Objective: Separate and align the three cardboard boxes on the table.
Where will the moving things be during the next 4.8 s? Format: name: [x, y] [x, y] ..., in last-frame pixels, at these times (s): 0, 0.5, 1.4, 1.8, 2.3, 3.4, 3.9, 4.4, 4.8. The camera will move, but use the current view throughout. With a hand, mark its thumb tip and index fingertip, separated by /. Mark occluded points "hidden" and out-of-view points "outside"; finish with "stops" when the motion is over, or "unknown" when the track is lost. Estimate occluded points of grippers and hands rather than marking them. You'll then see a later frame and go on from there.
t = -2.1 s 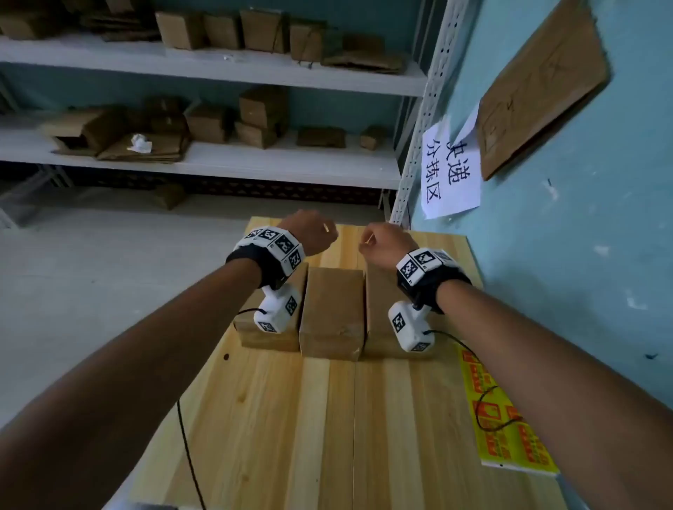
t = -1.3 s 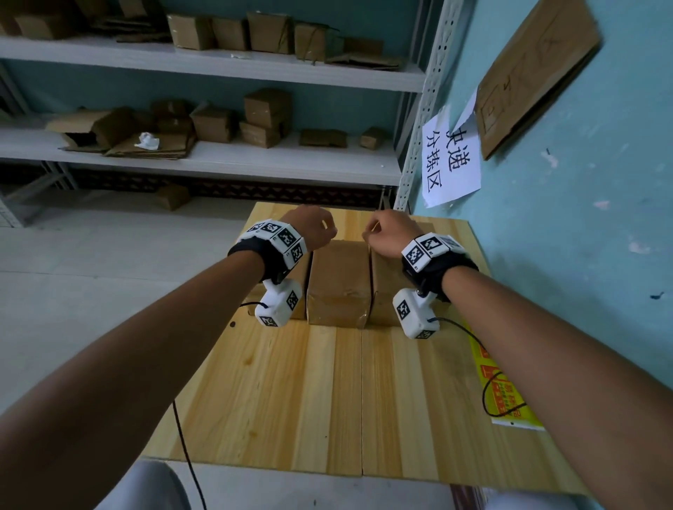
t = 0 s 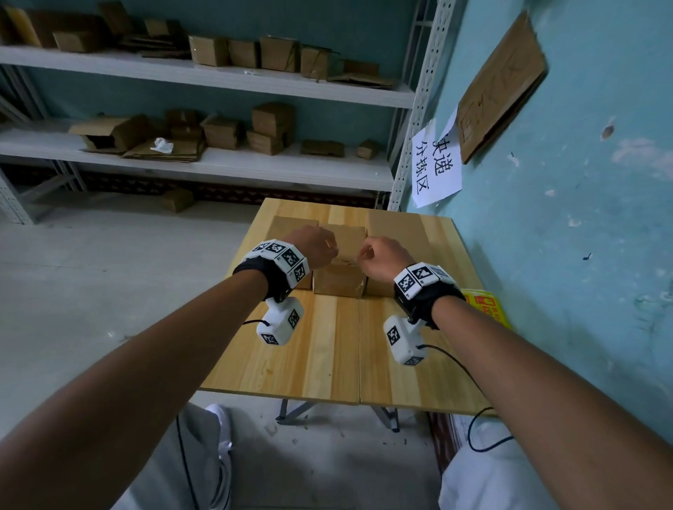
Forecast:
small cardboard box: [286, 236] [286, 236] [286, 236] [293, 248] [293, 248] [292, 264] [298, 283] [333, 300] [358, 308]
small taped cardboard box: [342, 260] [342, 260] [342, 260] [342, 260] [349, 254] [347, 246] stops
left hand: [336, 246]/[333, 247] [345, 248]/[342, 249] [322, 240]/[326, 231] [322, 250]/[323, 237] [315, 246]/[319, 234] [298, 262]/[295, 248] [304, 284]/[305, 255] [345, 298]/[345, 277] [369, 300]/[375, 286]
right hand: [358, 258]/[358, 257] [371, 254]/[369, 249] [361, 261]/[359, 248] [361, 270]/[358, 252] [374, 263]/[368, 249] [364, 258]/[365, 241] [368, 257]/[365, 240] [381, 250]/[372, 237] [407, 253]/[399, 240]

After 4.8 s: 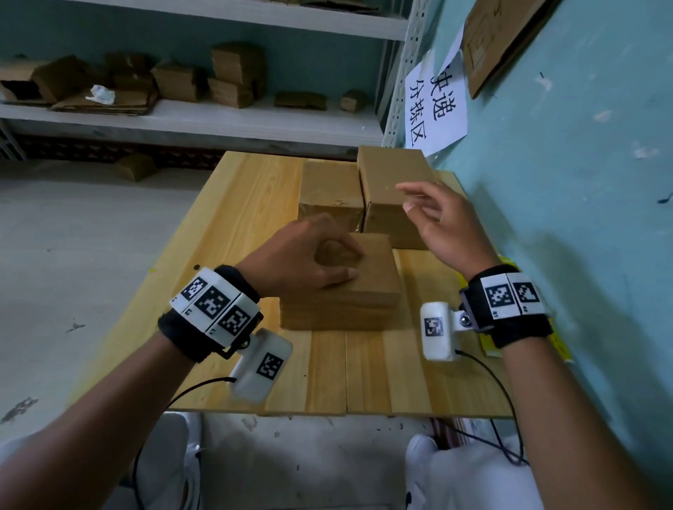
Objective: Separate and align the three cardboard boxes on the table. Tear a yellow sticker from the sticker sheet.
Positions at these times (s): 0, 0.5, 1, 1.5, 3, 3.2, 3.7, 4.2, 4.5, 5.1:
yellow sticker sheet: [526, 315] [526, 315] [500, 304] [506, 301] [354, 180] [352, 172] [334, 160] [331, 132] [336, 133] [343, 133]
left hand: [357, 270]/[364, 250] [430, 270]/[438, 252] [456, 292]/[469, 281] [455, 273]/[467, 264] [318, 176]/[334, 189] [311, 170]/[321, 186] [307, 170]/[312, 177] [329, 179]/[325, 184] [332, 186]/[334, 192] [339, 182]/[347, 190]
right hand: [408, 204]/[396, 186] [509, 247]/[495, 232] [478, 310]/[490, 288] [501, 307]/[508, 270] [403, 177]/[387, 160] [404, 177]/[389, 154] [415, 164]/[391, 137] [336, 179]/[341, 178] [343, 180]/[351, 186] [345, 181]/[354, 188]

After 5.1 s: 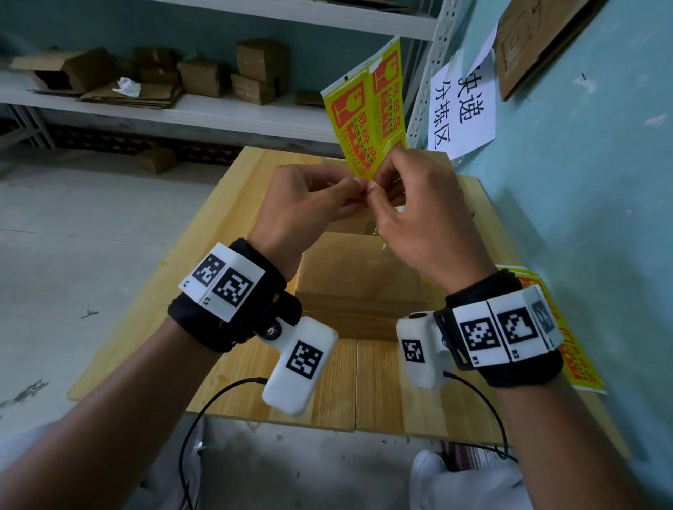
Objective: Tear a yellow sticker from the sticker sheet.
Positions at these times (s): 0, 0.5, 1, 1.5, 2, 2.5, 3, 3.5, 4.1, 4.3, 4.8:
yellow sticker sheet: [373, 126] [370, 127] [369, 126] [370, 124] [372, 128] [370, 126] [376, 116] [385, 114] [405, 133] stops
left hand: [362, 182]/[371, 190] [363, 184]/[370, 193] [360, 185]/[367, 194] [361, 183]/[369, 191] [359, 184]/[372, 191] [359, 183]/[373, 187] [352, 175]/[362, 181] [355, 178]/[366, 183] [367, 183]/[379, 188] [371, 185]/[381, 189] [372, 186]/[384, 188]

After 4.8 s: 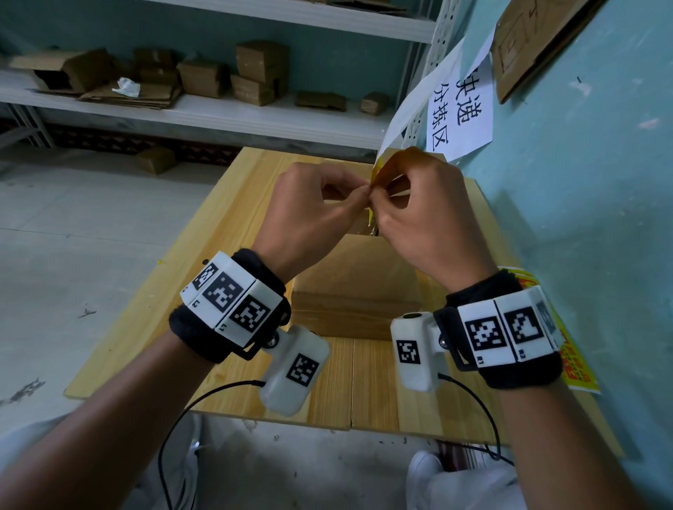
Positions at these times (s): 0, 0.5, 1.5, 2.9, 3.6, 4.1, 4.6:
yellow sticker sheet: [400, 131] [392, 129] [388, 113] [385, 107] [378, 96] [376, 101] [365, 129]
left hand: [368, 186]/[380, 188] [366, 184]/[375, 186] [363, 174]/[375, 183] [358, 170]/[364, 177] [349, 164]/[355, 173] [350, 175]/[359, 182] [358, 172]/[361, 174]
right hand: [367, 178]/[373, 187] [368, 175]/[376, 187] [374, 171]/[377, 182] [368, 171]/[371, 180] [376, 166]/[376, 167] [369, 169]/[374, 171] [368, 168]/[368, 169]

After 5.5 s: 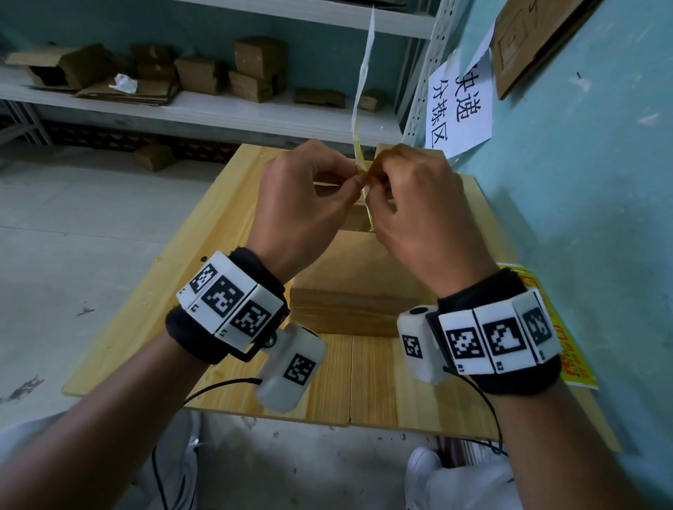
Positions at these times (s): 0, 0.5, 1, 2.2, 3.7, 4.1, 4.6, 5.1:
yellow sticker sheet: [360, 135] [363, 119] [358, 134] [412, 108] [387, 192] [376, 189] [375, 195] [369, 194]
left hand: [363, 172]/[364, 166] [353, 161]/[357, 165] [361, 170]/[361, 165] [375, 183]/[370, 170] [367, 162]/[363, 166] [355, 157]/[352, 160] [348, 153]/[337, 154] [348, 155]/[339, 148]
right hand: [370, 176]/[367, 177] [381, 160]/[375, 171] [369, 171]/[364, 173] [434, 149]/[467, 127] [388, 154]/[388, 157] [389, 153]/[392, 156] [394, 152]/[396, 156] [386, 153]/[390, 159]

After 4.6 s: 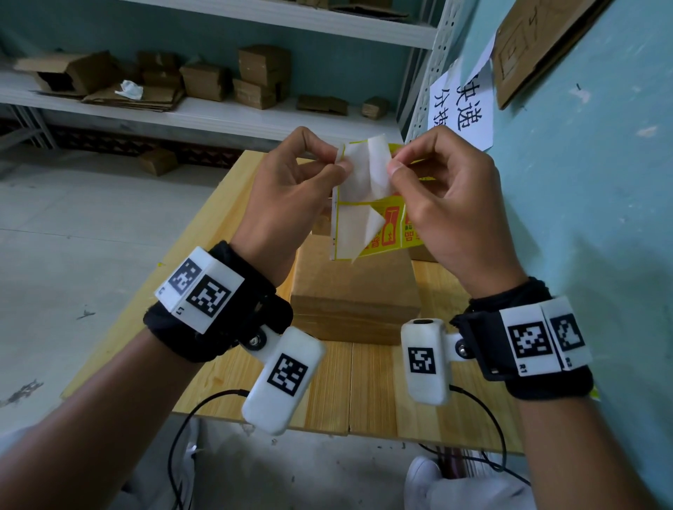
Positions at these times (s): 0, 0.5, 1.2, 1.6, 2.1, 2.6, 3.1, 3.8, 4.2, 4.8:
yellow sticker sheet: [376, 204] [370, 204] [372, 204] [368, 202] [372, 192] [365, 193] [364, 196] [362, 194] [361, 192] [359, 187]
yellow sticker with white back: [380, 166] [372, 168] [364, 173] [365, 170] [366, 170] [369, 167] [370, 167] [375, 163] [382, 160] [401, 155]
left hand: [350, 163]/[339, 164] [350, 165]/[341, 158] [338, 146]/[365, 167] [327, 140]/[351, 163] [342, 156]/[359, 161] [334, 148]/[353, 158] [350, 151]/[371, 169] [335, 144]/[355, 159] [333, 142]/[353, 155] [321, 135]/[340, 150]
right hand: [395, 163]/[397, 166] [387, 164]/[391, 169] [380, 170]/[381, 172] [383, 165]/[387, 169] [385, 168]/[387, 170] [391, 164]/[393, 168] [389, 163]/[392, 166] [399, 159]/[401, 166] [411, 157]/[414, 161] [438, 152]/[443, 158]

